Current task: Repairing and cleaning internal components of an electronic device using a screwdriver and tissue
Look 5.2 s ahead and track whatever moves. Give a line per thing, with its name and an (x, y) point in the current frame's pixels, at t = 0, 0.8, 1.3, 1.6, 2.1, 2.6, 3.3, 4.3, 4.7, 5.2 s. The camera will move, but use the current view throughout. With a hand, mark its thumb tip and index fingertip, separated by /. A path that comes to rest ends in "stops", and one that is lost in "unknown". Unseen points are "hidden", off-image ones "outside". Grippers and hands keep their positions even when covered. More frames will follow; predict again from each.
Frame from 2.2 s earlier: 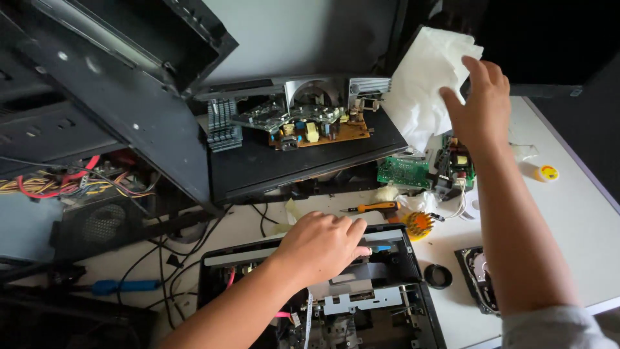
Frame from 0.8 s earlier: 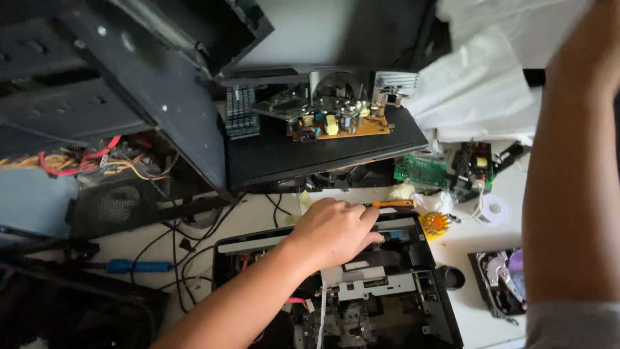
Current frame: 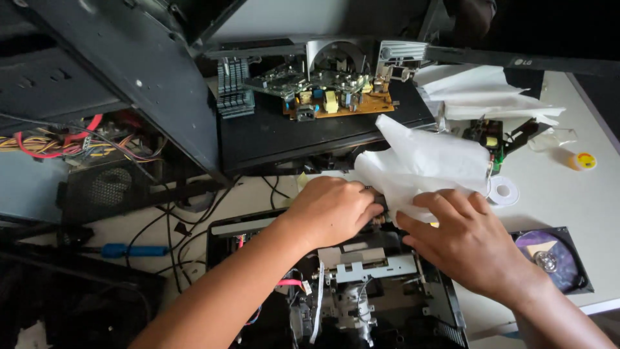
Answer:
white tissue sheet: (426, 170) (396, 222) (426, 215) (419, 215) (467, 220) (398, 228) (350, 226) (375, 234) (438, 181) (420, 177)
opened black projector chassis: (334, 291) (334, 291) (334, 291) (336, 272) stops
left hand: (380, 209)/(360, 213) (357, 222)/(359, 212) (380, 206)/(370, 194) (365, 187)/(363, 181) (370, 187)/(367, 169) (373, 189)/(368, 172) (369, 186)/(368, 175) (367, 187)/(368, 171) (371, 183)/(367, 182) (372, 185)/(372, 177)
right hand: (409, 236)/(402, 218) (431, 290)/(417, 277) (456, 200)/(453, 196) (449, 243)/(425, 228) (495, 237)/(503, 251) (409, 248)/(391, 220) (382, 229)/(350, 226) (396, 261)/(386, 255) (449, 208)/(432, 198) (411, 211)/(395, 190)

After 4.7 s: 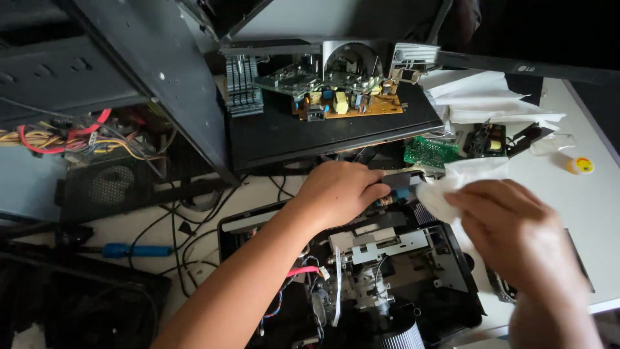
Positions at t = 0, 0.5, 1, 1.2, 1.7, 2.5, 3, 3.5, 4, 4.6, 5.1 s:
white tissue sheet: (455, 184) (436, 179) (442, 179) (441, 182) (432, 172) (415, 184) (437, 176) (353, 193) (358, 192) (360, 251) (457, 315)
opened black projector chassis: (349, 272) (348, 272) (351, 277) (352, 278) (353, 276) (353, 276) (378, 271) (370, 260) (370, 263) (367, 266) (363, 265)
left hand: (387, 185)/(380, 184) (388, 187)/(386, 179) (391, 193)/(385, 187) (392, 193)/(389, 187) (422, 218)/(422, 184) (467, 224)/(470, 215) (308, 238)/(312, 206) (296, 207)/(304, 197) (296, 208)/(307, 196) (296, 210)/(305, 194) (294, 215)/(302, 196)
right hand: (466, 211)/(450, 200) (425, 213)/(411, 192) (426, 207)/(424, 200) (423, 207)/(422, 198) (404, 208)/(412, 208) (398, 208)/(403, 205) (426, 203)/(420, 192) (349, 223)/(323, 217) (353, 222)/(326, 208) (379, 260)/(354, 259) (463, 322)/(443, 278)

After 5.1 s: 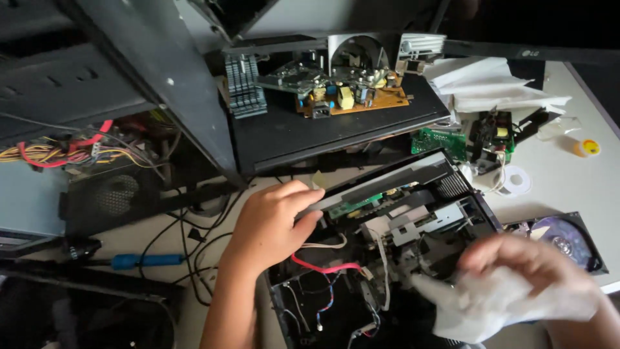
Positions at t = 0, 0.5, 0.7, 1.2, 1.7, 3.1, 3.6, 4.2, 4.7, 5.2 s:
white tissue sheet: (489, 302) (440, 329) (463, 307) (417, 207) (380, 222) (403, 205) (401, 205) (413, 217) stops
left hand: (317, 213)/(323, 194) (316, 215)/(322, 196) (317, 214)/(324, 196) (323, 214)/(329, 197) (321, 211)/(327, 198) (322, 217)/(325, 192) (280, 233)/(284, 207) (283, 226)/(291, 210) (281, 225)/(286, 221) (277, 231)/(291, 206)
right hand: (497, 309)/(470, 267) outside/(442, 332) (493, 316)/(459, 290) (436, 210)/(425, 212) (394, 223)/(389, 224) (435, 203)/(398, 195) (417, 210)/(403, 198) (442, 230)/(416, 219) (430, 231)/(412, 219) (427, 232)/(414, 219)

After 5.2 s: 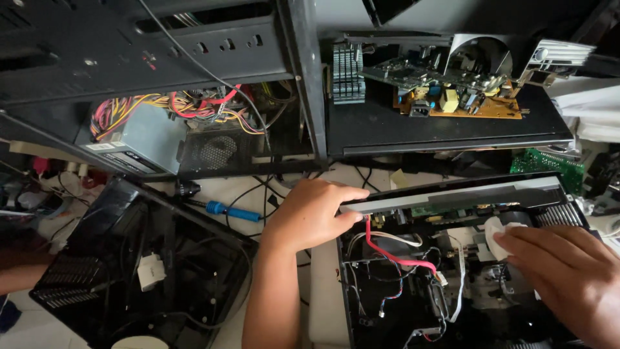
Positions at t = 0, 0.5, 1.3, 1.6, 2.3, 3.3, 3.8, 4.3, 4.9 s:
white tissue sheet: (497, 238) (498, 238) (499, 237) (500, 237) (499, 238) (502, 213) (503, 212) (519, 219) (500, 224)
left hand: (351, 213)/(367, 193) (351, 215)/(367, 191) (354, 215)/(358, 210) (371, 213)/(377, 184) (402, 205)/(408, 189) (404, 207)/(408, 191) stops
right hand: (510, 254)/(498, 236) (512, 253)/(498, 236) (515, 252)/(500, 236) (518, 253)/(501, 235) (521, 255)/(499, 238) (528, 225)/(509, 205) (518, 224)/(502, 214) (502, 234)/(503, 214) (486, 232)/(497, 225)

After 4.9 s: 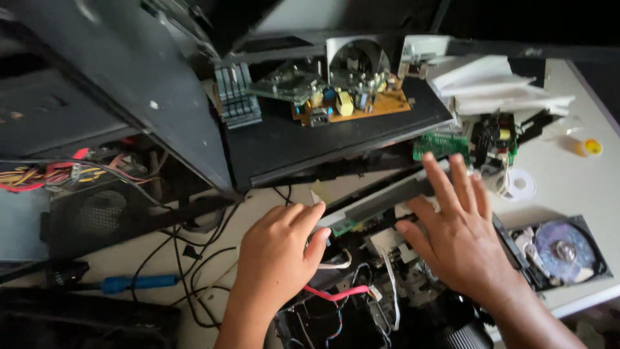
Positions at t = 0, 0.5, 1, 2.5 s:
white tissue sheet: (412, 215) (415, 213) (591, 221) (496, 246)
right hand: (402, 228)/(409, 215) (431, 218)/(428, 215) (609, 248)/(596, 232) (510, 276)/(494, 264)

